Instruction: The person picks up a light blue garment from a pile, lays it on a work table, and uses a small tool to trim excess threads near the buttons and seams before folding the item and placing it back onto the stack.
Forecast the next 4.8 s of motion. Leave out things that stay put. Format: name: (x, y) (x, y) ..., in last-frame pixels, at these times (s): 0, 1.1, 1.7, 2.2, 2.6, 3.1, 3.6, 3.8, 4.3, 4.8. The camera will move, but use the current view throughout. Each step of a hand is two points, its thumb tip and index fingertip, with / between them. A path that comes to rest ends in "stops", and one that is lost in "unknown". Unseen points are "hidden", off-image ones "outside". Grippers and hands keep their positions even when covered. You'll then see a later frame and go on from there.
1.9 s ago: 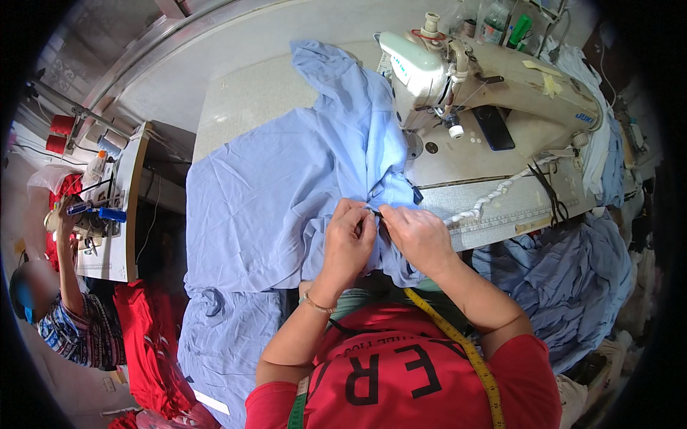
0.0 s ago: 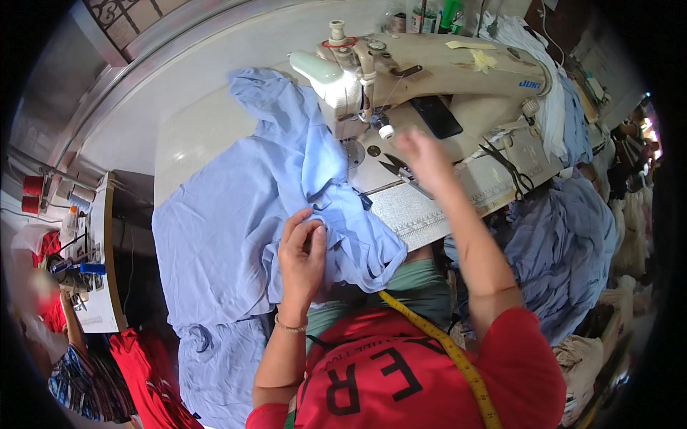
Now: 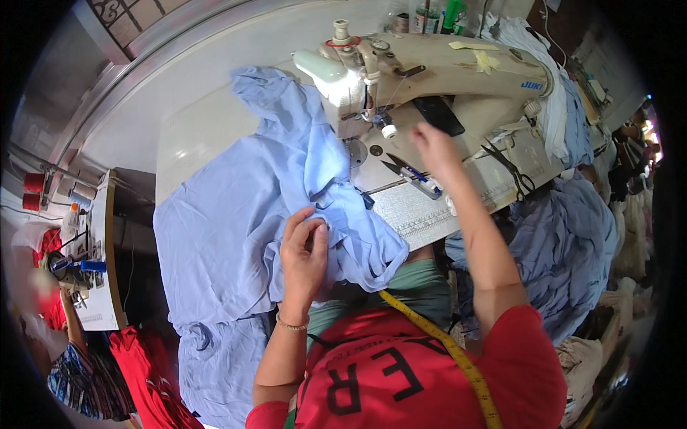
light blue button-up shirt: (275, 204) (255, 217) (246, 219) (243, 219) (240, 221) (248, 214) stops
left hand: (323, 227)/(322, 223) (270, 264)/(253, 246) (258, 244)/(241, 219) (259, 241)/(240, 219) (338, 256)/(297, 221) (276, 223)/(283, 215) (284, 231)/(285, 222) (290, 230)/(286, 221) (296, 228)/(279, 218) (293, 226)/(275, 214)
right hand: (409, 138)/(410, 138) (332, 241)/(334, 227) (311, 229)/(326, 224) (304, 227)/(296, 215) (294, 231)/(272, 206) (294, 188)/(282, 174) (304, 227)/(306, 221) (304, 226)/(306, 221) (305, 226)/(309, 223) (322, 220)/(324, 216)

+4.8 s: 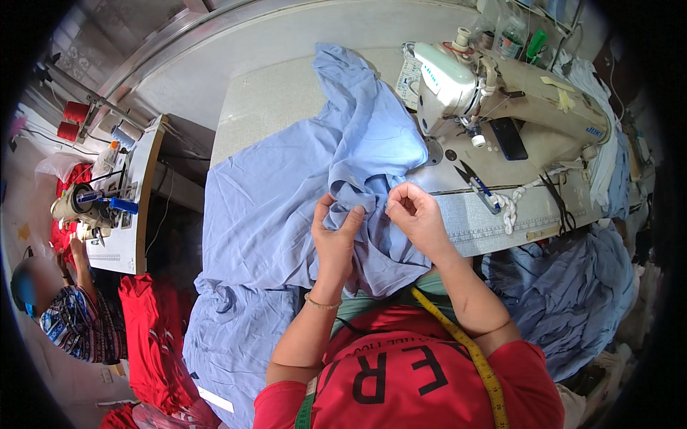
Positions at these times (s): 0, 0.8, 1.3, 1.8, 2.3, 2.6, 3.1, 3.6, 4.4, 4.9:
light blue button-up shirt: (317, 188) (317, 187) (318, 187) (318, 188) (320, 188) (322, 188) (325, 189) (329, 187) (340, 194) (337, 196)
left hand: (360, 208)/(344, 192) (356, 212)/(355, 209) (364, 216)/(362, 211) (360, 211)/(360, 208) (367, 215)/(362, 210) (367, 215)/(363, 210) (367, 211)/(363, 209) (412, 261)/(409, 232) (449, 395)/(543, 396) (434, 387)/(525, 386)
right hand: (389, 208)/(392, 205) (366, 213)/(368, 209) (372, 210)/(377, 208) (448, 191)/(448, 188) (377, 214)/(381, 208) (384, 211)/(389, 207) (436, 208)/(430, 198) (399, 190)/(383, 188) (391, 187)/(378, 179) (396, 187)/(384, 177)

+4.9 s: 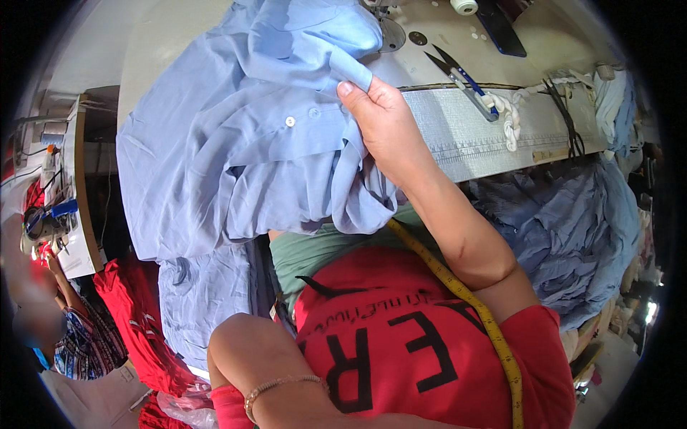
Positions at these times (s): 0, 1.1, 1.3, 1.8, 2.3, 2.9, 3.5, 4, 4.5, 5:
light blue button-up shirt: (255, 118) (222, 88) (230, 93) (219, 100) (218, 101) (214, 99) (221, 101) stops
blue-handled thread snips: (463, 83) (463, 83) (463, 83) (463, 83) (463, 83) (463, 83) (463, 83) (462, 81) (334, 117) (336, 116)
left hand: outside (115, 59)/(108, 49) (185, 93)/(172, 76) (267, 137)/(247, 121) (282, 125)/(268, 114) (346, 174)/(276, 109) (251, 115)/(254, 100) (281, 122)/(274, 109) (290, 122)/(281, 111) (292, 123)/(284, 113)
right hand: (339, 89)/(322, 78) (308, 67)/(299, 43) (318, 71)/(316, 45) (292, 112)/(297, 55) (299, 118)/(298, 68) (301, 119)/(299, 65) (286, 70)/(277, 58) (466, 92)/(455, 68) (331, 129)/(327, 108) (337, 126)/(334, 103)

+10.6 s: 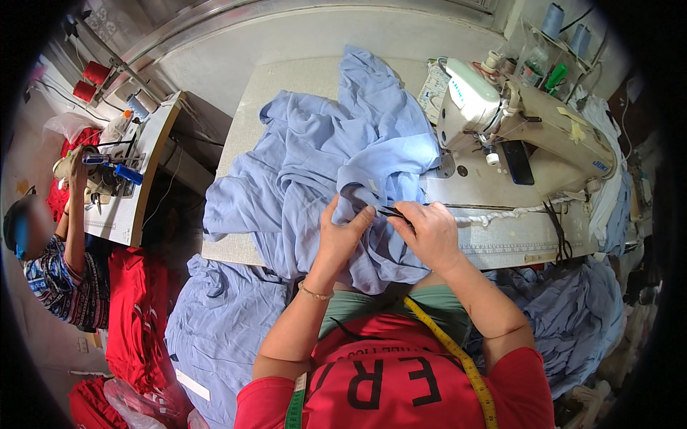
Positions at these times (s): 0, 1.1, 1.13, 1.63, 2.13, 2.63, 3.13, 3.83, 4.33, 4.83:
right hand: (392, 221)/(399, 211) (394, 220)/(394, 212) (395, 219)/(394, 211) (391, 218)/(395, 211) (389, 217)/(395, 213) (391, 213)/(400, 205) (382, 216)/(383, 203) (390, 218)/(399, 207) (391, 216)/(401, 208) (385, 215)/(395, 205)

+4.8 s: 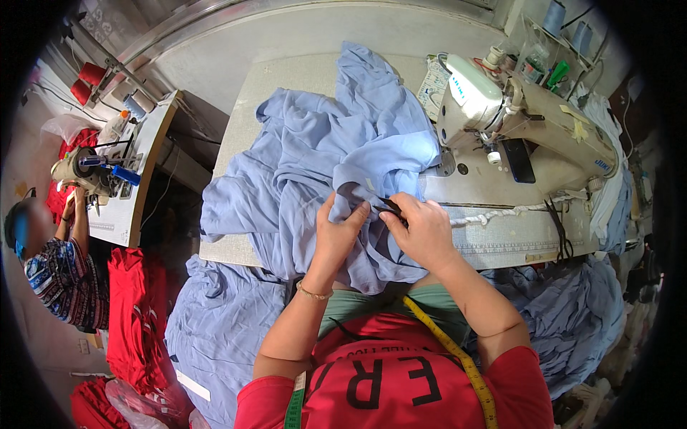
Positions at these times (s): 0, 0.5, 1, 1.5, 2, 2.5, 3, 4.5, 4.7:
blue-handled thread snips: (394, 210) (411, 210) (417, 229) (418, 222) (408, 204) (405, 204) (408, 194) (387, 214) (387, 214)
left hand: (367, 206)/(361, 196) (365, 206)/(359, 195) (398, 251)/(391, 227) (377, 218)/(370, 207) (373, 219)/(370, 210) (370, 220)/(370, 218) (372, 219)/(370, 223) (374, 213)/(373, 215) (373, 213)/(373, 213)
right hand: (383, 215)/(394, 204) (383, 216)/(388, 208) (388, 210)/(385, 201) (389, 213)/(387, 197) (381, 214)/(382, 187) (381, 217)/(383, 189) (380, 210)/(377, 188) (390, 222)/(391, 211) (391, 222)/(392, 213)

